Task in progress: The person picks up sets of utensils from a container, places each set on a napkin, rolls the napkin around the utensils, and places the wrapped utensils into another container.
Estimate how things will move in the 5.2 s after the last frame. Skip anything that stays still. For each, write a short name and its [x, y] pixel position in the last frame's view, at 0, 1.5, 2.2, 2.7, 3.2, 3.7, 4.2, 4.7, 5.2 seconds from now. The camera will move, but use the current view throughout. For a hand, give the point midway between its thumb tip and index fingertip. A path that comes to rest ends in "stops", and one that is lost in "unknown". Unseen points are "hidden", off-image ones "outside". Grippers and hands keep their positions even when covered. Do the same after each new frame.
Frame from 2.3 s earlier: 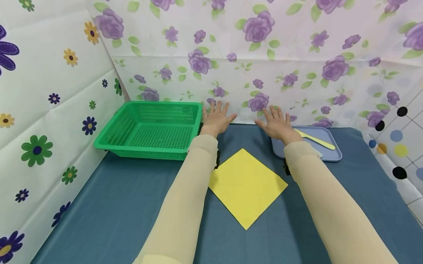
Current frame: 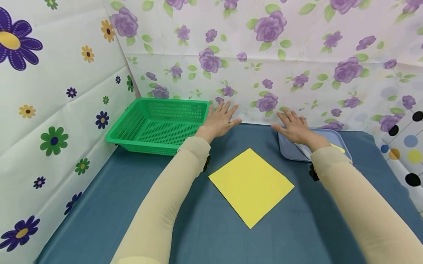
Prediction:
left hand: [236, 113] [240, 129] [243, 141] [243, 147] [243, 157] [241, 166] unknown

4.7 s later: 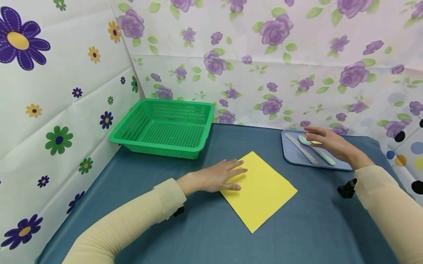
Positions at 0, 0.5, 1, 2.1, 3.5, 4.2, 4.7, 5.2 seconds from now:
left hand: [240, 178] [238, 183] [234, 185] [234, 189] unknown
right hand: [300, 132] [299, 134] [298, 136] [300, 140] [298, 149] stops

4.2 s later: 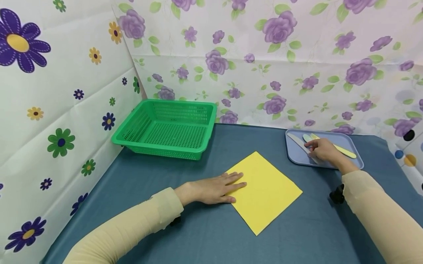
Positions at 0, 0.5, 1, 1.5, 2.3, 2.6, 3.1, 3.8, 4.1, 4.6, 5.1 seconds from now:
pale gray plastic knife: [305, 148] [305, 148] [306, 149] [305, 149] [306, 148] [307, 147] [308, 146] [305, 146] [303, 146] [300, 146] [296, 145]
right hand: [302, 150] [303, 152] [304, 152] [304, 151] [305, 150] [306, 148] [305, 147] [301, 148] [299, 147] [295, 146] [292, 147]

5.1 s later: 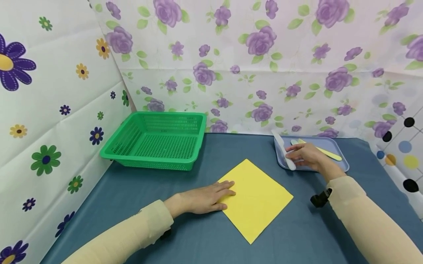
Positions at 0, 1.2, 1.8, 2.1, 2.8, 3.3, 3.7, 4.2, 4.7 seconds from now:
pale gray plastic knife: [284, 150] [273, 155] [266, 157] [263, 158] [258, 160] [254, 164] [249, 167] [244, 169] [242, 172]
right hand: [280, 152] [269, 155] [263, 158] [261, 159] [256, 162] [251, 165] [246, 169] [242, 171] [239, 174]

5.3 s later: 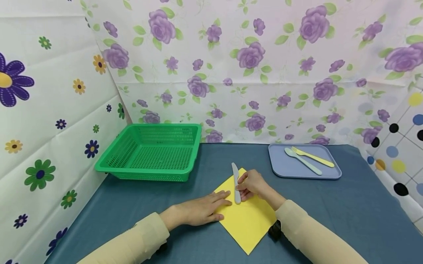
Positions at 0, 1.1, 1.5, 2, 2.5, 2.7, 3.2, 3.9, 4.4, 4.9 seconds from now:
right hand: [234, 184] [234, 184] [235, 181] [245, 171] [257, 165] [263, 163] [274, 160] [290, 153] [297, 150] [306, 146]

